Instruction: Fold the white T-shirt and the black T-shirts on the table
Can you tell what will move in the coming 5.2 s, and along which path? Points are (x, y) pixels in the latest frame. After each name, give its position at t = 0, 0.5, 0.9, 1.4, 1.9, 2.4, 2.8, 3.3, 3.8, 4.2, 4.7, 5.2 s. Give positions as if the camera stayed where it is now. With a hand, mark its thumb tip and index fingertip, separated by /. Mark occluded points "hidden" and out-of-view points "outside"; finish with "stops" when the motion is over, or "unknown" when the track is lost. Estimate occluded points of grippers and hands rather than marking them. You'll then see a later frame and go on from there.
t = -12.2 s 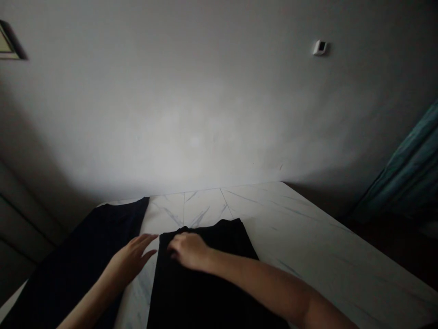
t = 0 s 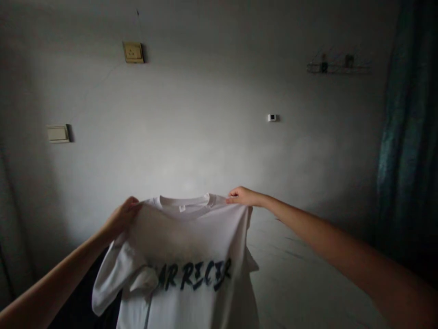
white T-shirt with dark lettering: (186, 279) (207, 236) (205, 208) (207, 287) (219, 290) (219, 295) (218, 296) (212, 296) (214, 296) (213, 297) (212, 282) (202, 267)
left hand: (141, 205)/(138, 210) (163, 168)/(158, 175) unknown
right hand: (223, 202)/(232, 204) (250, 159)/(258, 162) (281, 113)/(285, 123) (245, 203)/(244, 204) (222, 250)/(217, 251) (222, 255)/(220, 259) (217, 264)/(215, 256) (211, 269)/(209, 257) (228, 261)/(219, 260) (218, 263)/(214, 266) (238, 243)/(237, 228) (236, 189)/(240, 196)

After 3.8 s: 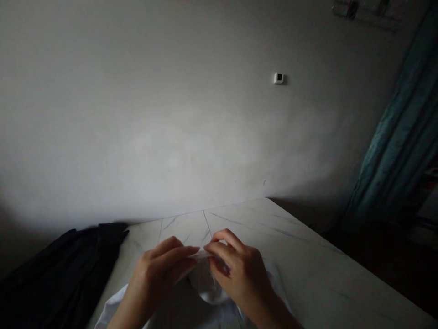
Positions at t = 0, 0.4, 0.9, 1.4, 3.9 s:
white T-shirt with dark lettering: (195, 306) (193, 308) (193, 278) (178, 263) (195, 252)
left hand: (191, 262)/(197, 253) (188, 258)/(195, 257) (144, 233)/(143, 235) (112, 168)/(108, 170) (155, 212)/(153, 216)
right hand: (215, 255)/(204, 254) (201, 261)/(197, 263) (228, 229)/(227, 211) (230, 164)/(235, 173) (227, 194)/(227, 197)

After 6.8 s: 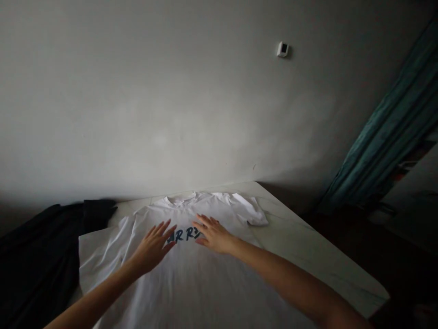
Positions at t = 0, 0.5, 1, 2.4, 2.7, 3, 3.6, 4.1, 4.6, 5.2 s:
white T-shirt with dark lettering: (188, 265) (186, 249) (187, 251) (190, 254) stops
left hand: (173, 244)/(175, 228) (155, 202)/(155, 201) (167, 196)/(165, 197) (178, 248)/(179, 233) (149, 272)/(148, 255) (163, 310)/(165, 279) outside (182, 264)/(189, 245) (173, 206)/(171, 197) (176, 208)/(173, 202)
right hand: (196, 242)/(192, 225) (210, 193)/(209, 192) (208, 192)/(208, 192) (191, 237)/(190, 225) (229, 238)/(234, 226) (212, 284)/(212, 260) outside/(219, 298) (194, 257)/(189, 240) (197, 198)/(198, 191) (202, 202)/(205, 196)

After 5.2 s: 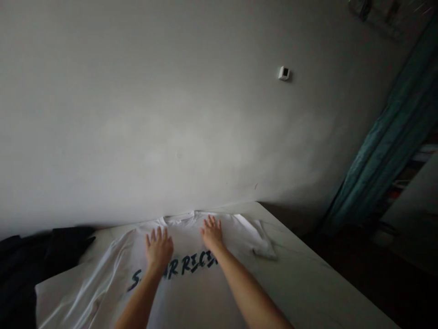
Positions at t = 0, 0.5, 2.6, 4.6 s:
white T-shirt with dark lettering: (183, 283) (183, 283) (203, 280) (203, 282)
left hand: (168, 240)/(165, 230) (150, 296)/(145, 277) (40, 264)/(44, 260) (150, 231)/(150, 228)
right hand: (200, 230)/(203, 222) (224, 259)/(230, 249) (60, 266)/(57, 270) (173, 236)/(178, 238)

